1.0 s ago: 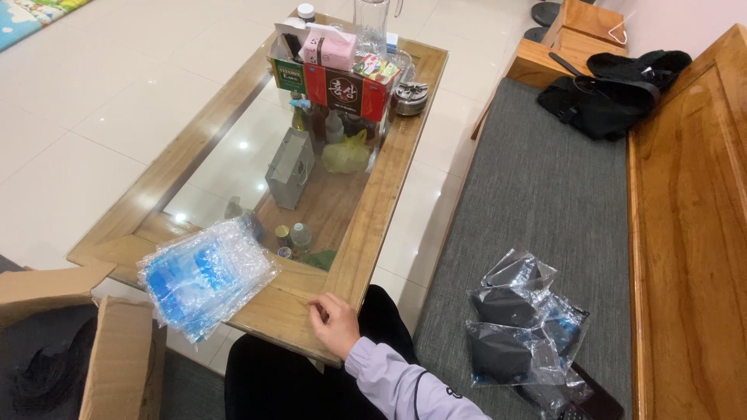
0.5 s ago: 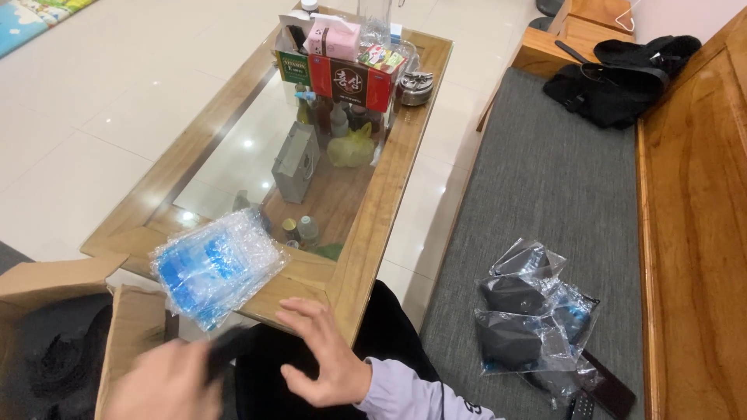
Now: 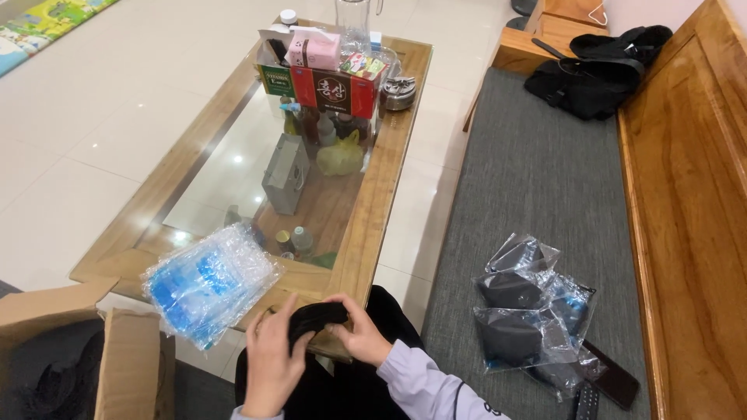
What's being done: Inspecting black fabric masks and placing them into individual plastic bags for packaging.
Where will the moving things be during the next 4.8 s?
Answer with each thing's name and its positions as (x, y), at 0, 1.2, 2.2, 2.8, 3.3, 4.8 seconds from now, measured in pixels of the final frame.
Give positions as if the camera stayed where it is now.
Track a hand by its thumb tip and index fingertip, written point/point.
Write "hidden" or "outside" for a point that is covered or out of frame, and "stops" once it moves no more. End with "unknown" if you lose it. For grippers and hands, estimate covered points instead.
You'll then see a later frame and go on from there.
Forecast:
stack of black fabric masks: (313, 317) (313, 325) (286, 328) (289, 330) (287, 331) (284, 321)
left hand: (310, 335)/(295, 297) (307, 349)/(312, 317) (304, 330)/(294, 317) (308, 336)/(298, 321) (309, 335)/(298, 322) (303, 326)/(291, 314)
right hand: (324, 324)/(322, 306) (324, 329)/(325, 316) (315, 327)/(319, 292) (320, 319)/(321, 317) (319, 317)/(318, 309) (353, 269)/(353, 267)

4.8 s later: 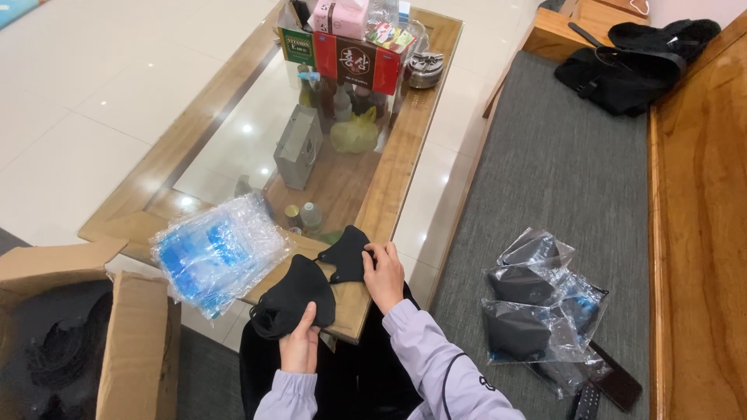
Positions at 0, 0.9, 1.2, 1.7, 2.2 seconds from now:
right hand: (365, 252)/(365, 250) (319, 297)/(318, 280) (318, 301)/(321, 290) (326, 292)/(328, 290) (364, 258)/(366, 253)

